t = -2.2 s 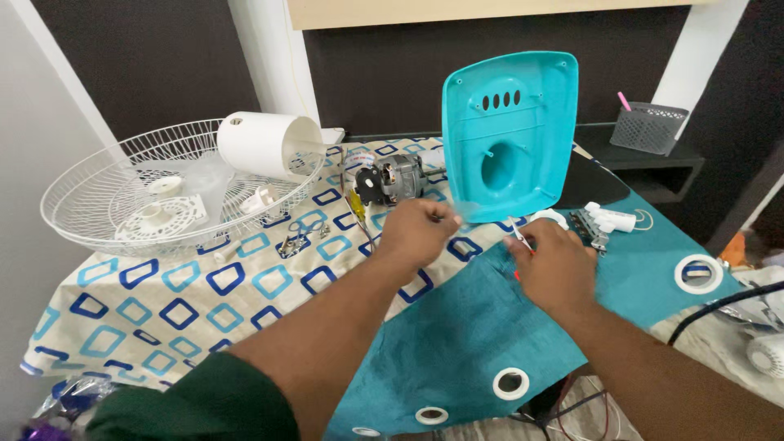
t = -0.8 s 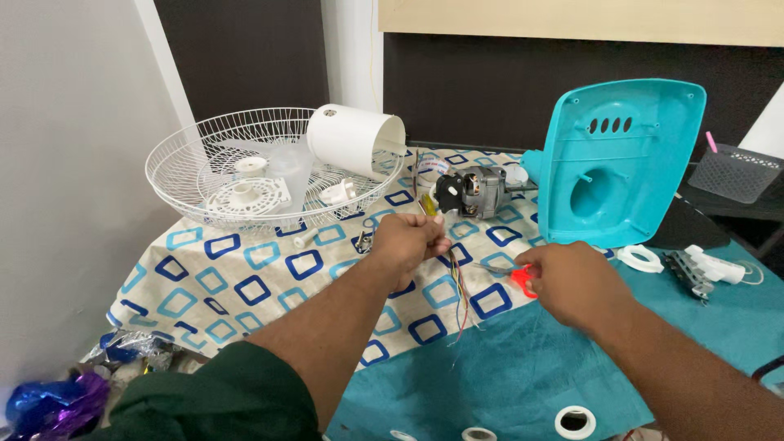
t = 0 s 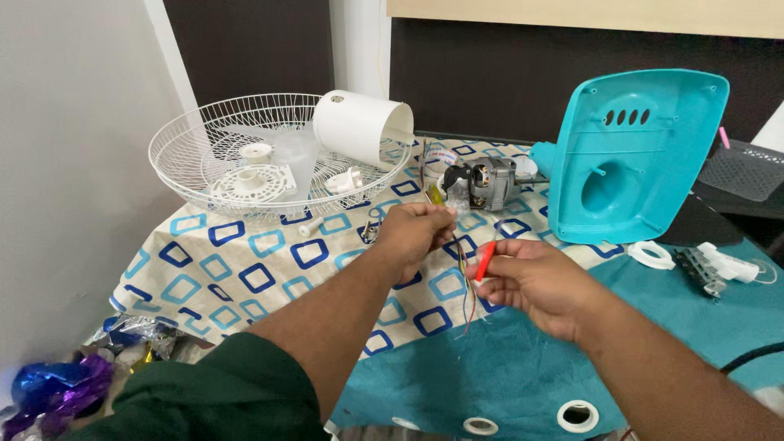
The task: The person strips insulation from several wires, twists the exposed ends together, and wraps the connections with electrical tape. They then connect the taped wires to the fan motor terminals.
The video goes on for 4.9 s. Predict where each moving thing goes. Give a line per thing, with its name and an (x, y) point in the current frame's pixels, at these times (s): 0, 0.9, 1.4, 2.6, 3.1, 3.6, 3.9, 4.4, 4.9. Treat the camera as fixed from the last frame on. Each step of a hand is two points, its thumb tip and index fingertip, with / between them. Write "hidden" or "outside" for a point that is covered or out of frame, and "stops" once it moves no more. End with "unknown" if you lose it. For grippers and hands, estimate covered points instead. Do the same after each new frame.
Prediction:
red-handled scissors: (486, 255) (468, 258) (467, 262) (472, 256) (476, 248) (482, 247) (512, 242) (539, 264) (574, 283)
piece of clear tape: (456, 203) (462, 204) (461, 205) (465, 219) (468, 219) (466, 221) (459, 221) (458, 211) (456, 211)
piece of clear tape: hidden hidden hidden hidden hidden hidden (508, 218) (517, 232) (532, 260)
left hand: (454, 214)/(453, 220) (457, 217)/(456, 230) (459, 218)/(455, 232) (463, 229)/(463, 239) (462, 235)/(463, 245) (461, 230)/(460, 242) (458, 230)/(457, 241) (459, 223)/(456, 233) (456, 222)/(456, 234)
right hand: (483, 258)/(473, 262) (462, 260)/(459, 273) (460, 271)/(456, 277) (462, 257)/(467, 272) (468, 243)/(472, 263) (474, 248)/(478, 263) (504, 241)/(500, 253) (531, 278)/(566, 252) (582, 309)/(579, 274)

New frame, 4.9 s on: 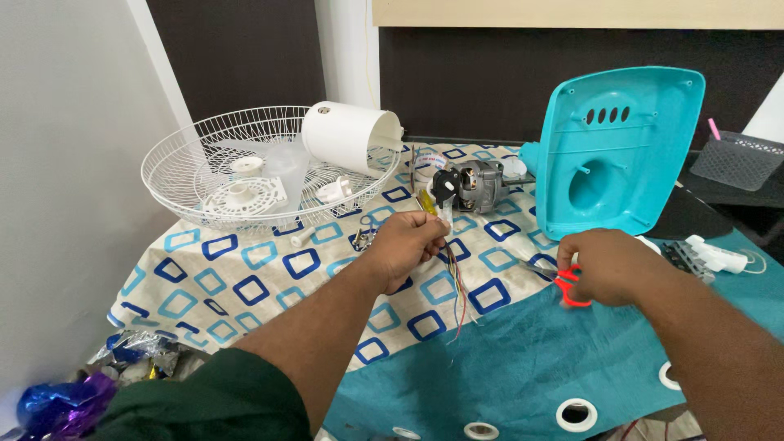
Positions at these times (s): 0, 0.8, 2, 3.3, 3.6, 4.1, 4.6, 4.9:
red-handled scissors: (565, 282) (583, 280) hidden (580, 269) stops
bundle of coloured motor wires: (456, 276) (456, 276) (456, 276) (428, 269) (419, 268) (419, 273) (417, 272) (414, 267)
piece of clear tape: (446, 216) (447, 224) (490, 254) (503, 294) (503, 296) (450, 312) (427, 309) (421, 295)
piece of clear tape: (524, 261) (544, 266) hidden hidden hidden hidden hidden hidden
left hand: (447, 226)/(446, 238) (452, 238)/(452, 237) (476, 254)/(474, 254) (430, 250)/(421, 267) (421, 276)/(427, 291) (418, 288)/(421, 291) (413, 294)/(417, 295) (410, 294)/(411, 294)
right hand: (575, 307)/(570, 273) (599, 299)/(592, 276) (514, 263)/(500, 256) (505, 287)/(500, 284) (507, 287)/(503, 285) (458, 296)/(459, 296) (431, 299)/(431, 300) (424, 294)/(422, 295)

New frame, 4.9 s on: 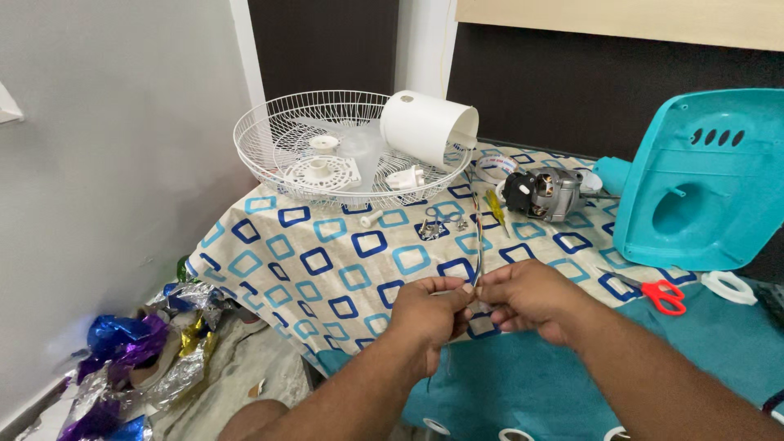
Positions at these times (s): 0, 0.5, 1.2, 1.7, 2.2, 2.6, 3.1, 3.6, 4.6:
left hand: (469, 289)/(469, 289) (474, 291)/(474, 288) (472, 286)/(474, 280) (480, 285)/(486, 279) (484, 284)/(487, 286) (481, 277)/(484, 290) (480, 279)/(464, 275) (480, 285)/(476, 287) (469, 278)/(470, 291)
right hand: (480, 292)/(477, 293) (482, 290)/(484, 293) (502, 286)/(484, 284) (494, 282)/(486, 286) (491, 280)/(480, 286) (490, 280)/(481, 282) (485, 277)/(480, 282) (483, 279)/(474, 278) (477, 281)/(476, 294)

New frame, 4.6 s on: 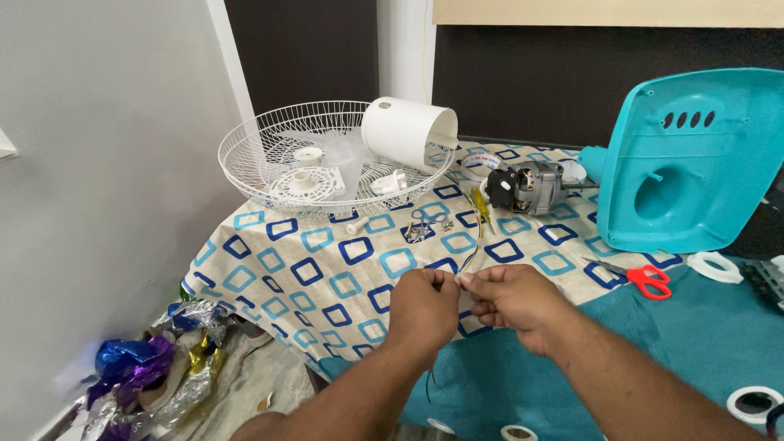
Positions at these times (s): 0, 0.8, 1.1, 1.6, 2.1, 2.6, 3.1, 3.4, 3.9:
left hand: (455, 277)/(458, 290) (455, 279)/(453, 282) (456, 280)/(454, 281) (452, 282)/(453, 284) (460, 283)/(457, 287) (467, 287)/(462, 289) (467, 277)/(474, 288) (465, 276)/(463, 290) (468, 270)/(466, 285)
right hand: (465, 279)/(465, 292) (476, 270)/(468, 289) (479, 271)/(469, 286) (470, 276)/(463, 281) (467, 270)/(460, 277) (468, 271)/(457, 278) (482, 254)/(464, 254) (486, 258)/(463, 246) (480, 269)/(459, 253)

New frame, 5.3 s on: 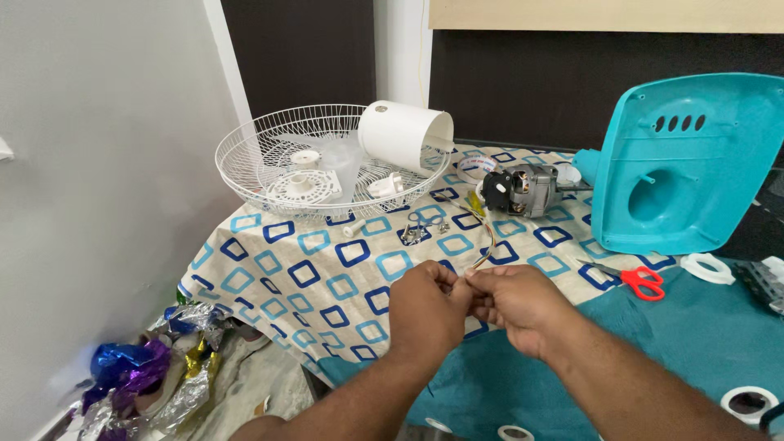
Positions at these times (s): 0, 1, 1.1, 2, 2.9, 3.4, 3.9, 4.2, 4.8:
bundle of coloured motor wires: (484, 257) (481, 255) (479, 255) (487, 257) (488, 253) (492, 252) (498, 257) (494, 269) (513, 280)
left hand: (464, 282)/(454, 290) (461, 275)/(464, 284) (462, 275)/(466, 282) (464, 280)/(464, 295) (468, 272)/(463, 282) (471, 274)/(466, 279) (480, 281)/(476, 288) (479, 292)/(488, 304) (509, 299)/(521, 301)
right hand: (471, 273)/(464, 284) (479, 276)/(462, 276) (479, 273)/(462, 273) (476, 271)/(464, 274) (477, 260)/(461, 272) (483, 261)/(467, 272) (488, 268)/(476, 277) (520, 277)/(511, 281) (581, 294)/(590, 285)

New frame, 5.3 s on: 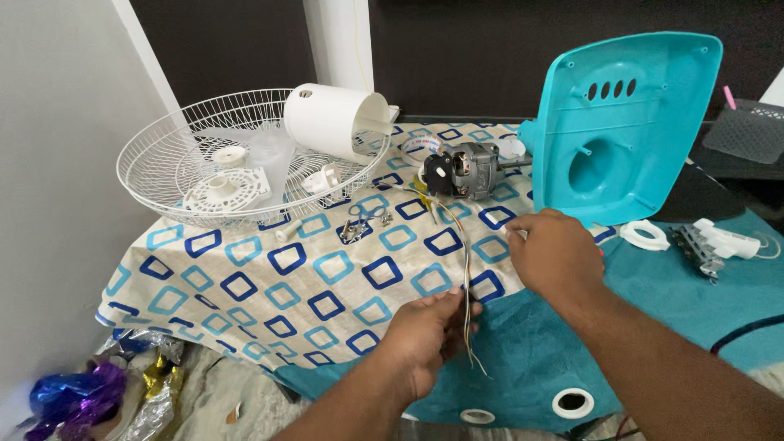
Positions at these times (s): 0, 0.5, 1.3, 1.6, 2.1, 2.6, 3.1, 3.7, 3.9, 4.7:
bundle of coloured motor wires: (467, 265) (466, 268) (464, 282) (466, 285) (468, 285) (467, 282) (469, 283) stops
piece of clear tape: (526, 263) (515, 271) (487, 320) (481, 326) (467, 333) (466, 330) (464, 326) (463, 324) (463, 326) (470, 328)
left hand: (455, 289)/(469, 299) (455, 309)/(471, 318) (457, 325)/(467, 334) (456, 328)/(460, 334) (454, 333)/(448, 328) (453, 334)/(454, 329) (458, 334)/(463, 324) (462, 330)/(463, 336) (463, 335)/(466, 340) (467, 340)/(467, 342)
right hand: (513, 235)/(511, 226) (518, 276)/(518, 257) (498, 334)/(499, 330) (490, 339)/(491, 335) (477, 326)/(468, 324) (481, 320)/(470, 324) (472, 312)/(472, 319) (474, 312)/(470, 318) (472, 313)/(468, 320) (478, 315)/(482, 315)

